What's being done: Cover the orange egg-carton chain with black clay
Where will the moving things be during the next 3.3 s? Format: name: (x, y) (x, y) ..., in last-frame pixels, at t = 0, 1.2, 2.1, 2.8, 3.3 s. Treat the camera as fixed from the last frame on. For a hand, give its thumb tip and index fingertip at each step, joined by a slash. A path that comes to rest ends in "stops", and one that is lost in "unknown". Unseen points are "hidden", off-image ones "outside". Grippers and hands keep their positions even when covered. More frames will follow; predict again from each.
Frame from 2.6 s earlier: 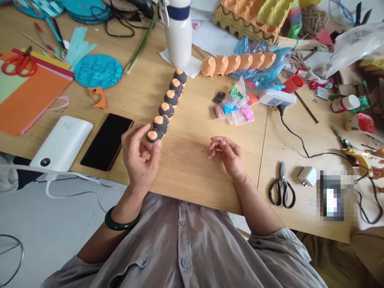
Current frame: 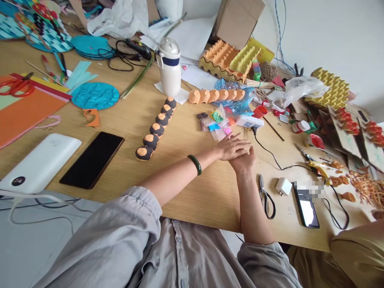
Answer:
small bag of green clay: (218, 115) (218, 115) (219, 112) (223, 128) hidden
left hand: (246, 151)/(251, 147) (197, 143)/(202, 138) (198, 148)/(203, 147) stops
right hand: (248, 134)/(239, 127) (236, 130)/(232, 127) (224, 115)/(223, 116) (227, 115)/(225, 114) (217, 118)/(215, 110)

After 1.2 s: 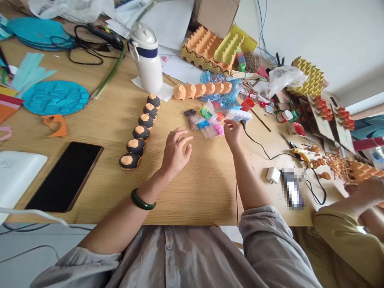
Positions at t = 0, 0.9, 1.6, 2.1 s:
small bag of green clay: (206, 112) (208, 108) (213, 124) hidden
left hand: (188, 144)/(193, 138) (189, 148)/(195, 146) stops
right hand: (226, 125)/(222, 123) (212, 111)/(212, 111) (216, 111)/(214, 109) (206, 114)/(203, 105)

